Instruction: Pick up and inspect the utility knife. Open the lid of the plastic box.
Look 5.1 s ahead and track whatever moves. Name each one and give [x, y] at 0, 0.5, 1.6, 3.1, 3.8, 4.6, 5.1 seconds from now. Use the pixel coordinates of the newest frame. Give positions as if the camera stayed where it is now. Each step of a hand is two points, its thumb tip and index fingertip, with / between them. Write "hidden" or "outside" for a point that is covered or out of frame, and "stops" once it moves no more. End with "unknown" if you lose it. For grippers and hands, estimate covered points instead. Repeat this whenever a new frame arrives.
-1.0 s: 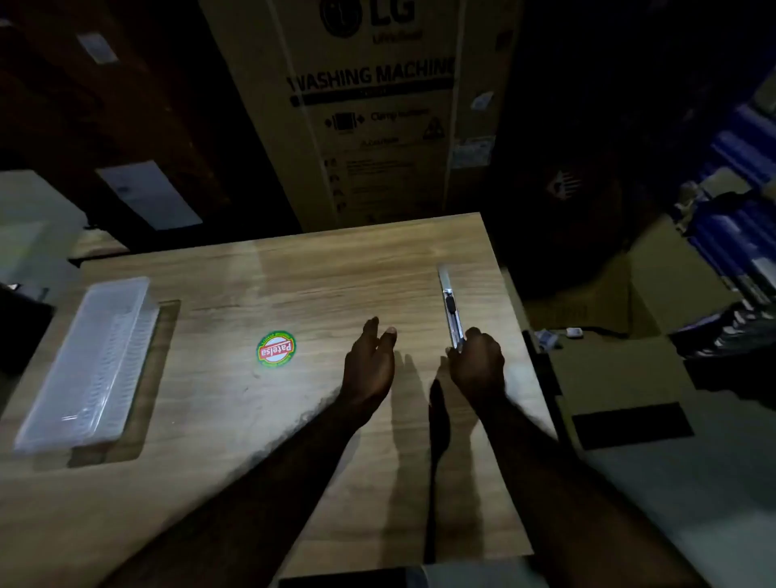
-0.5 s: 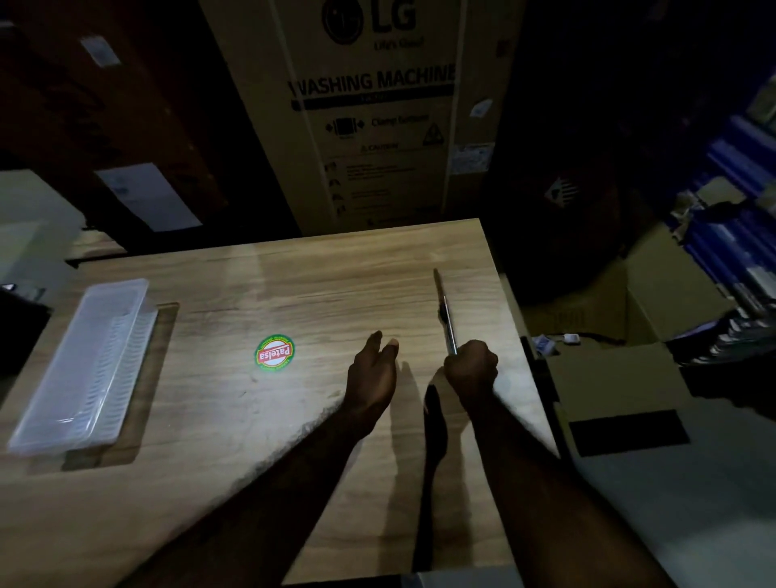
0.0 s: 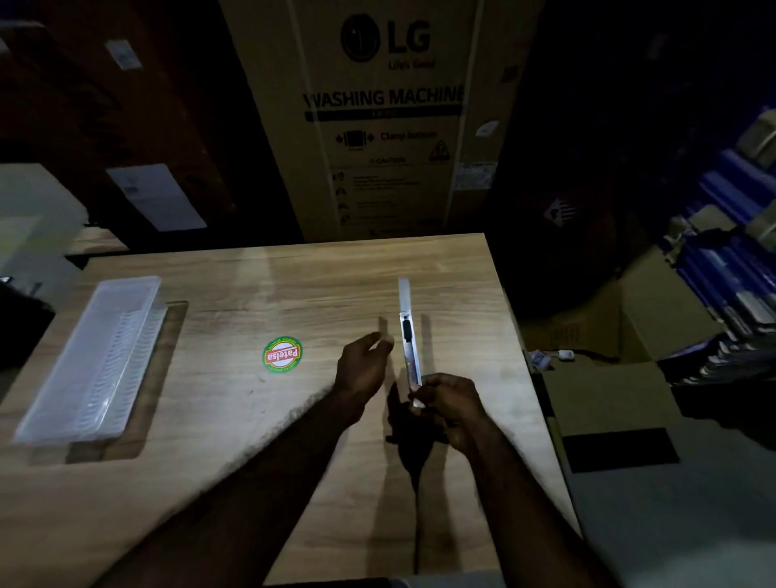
silver utility knife: [410, 346] [364, 336] [354, 327] [122, 361] [114, 380] [111, 383] [122, 383]
clear plastic box with hinged lid: [97, 360] [97, 360] [97, 360] [97, 360] [92, 359] [88, 360] [43, 363]
left hand: [395, 338]/[389, 340] [366, 327]/[373, 321] [356, 335]/[369, 324] [87, 410]/[85, 377] [76, 449]/[94, 414] [70, 437]/[91, 409] outside
right hand: [410, 394]/[413, 390] [371, 382]/[372, 384] [357, 359]/[352, 364] [132, 389]/[124, 387] [102, 416]/[95, 404] [102, 420]/[93, 406] [113, 417]/[103, 407]

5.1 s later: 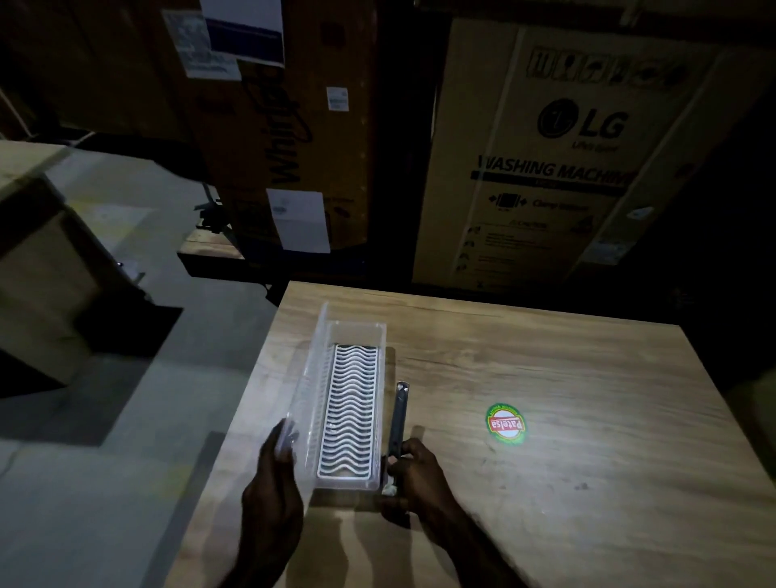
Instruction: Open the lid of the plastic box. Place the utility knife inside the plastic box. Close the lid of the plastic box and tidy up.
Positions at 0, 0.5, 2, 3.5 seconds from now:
silver utility knife: [396, 436] [405, 396] [352, 406] [357, 410]
left hand: [284, 453]/[290, 417] [227, 467]/[241, 450] [233, 439]/[232, 421] [320, 466]/[314, 403]
right hand: [389, 473]/[386, 461] [397, 430]/[397, 425] [360, 399]/[362, 398] [367, 433]/[382, 378]

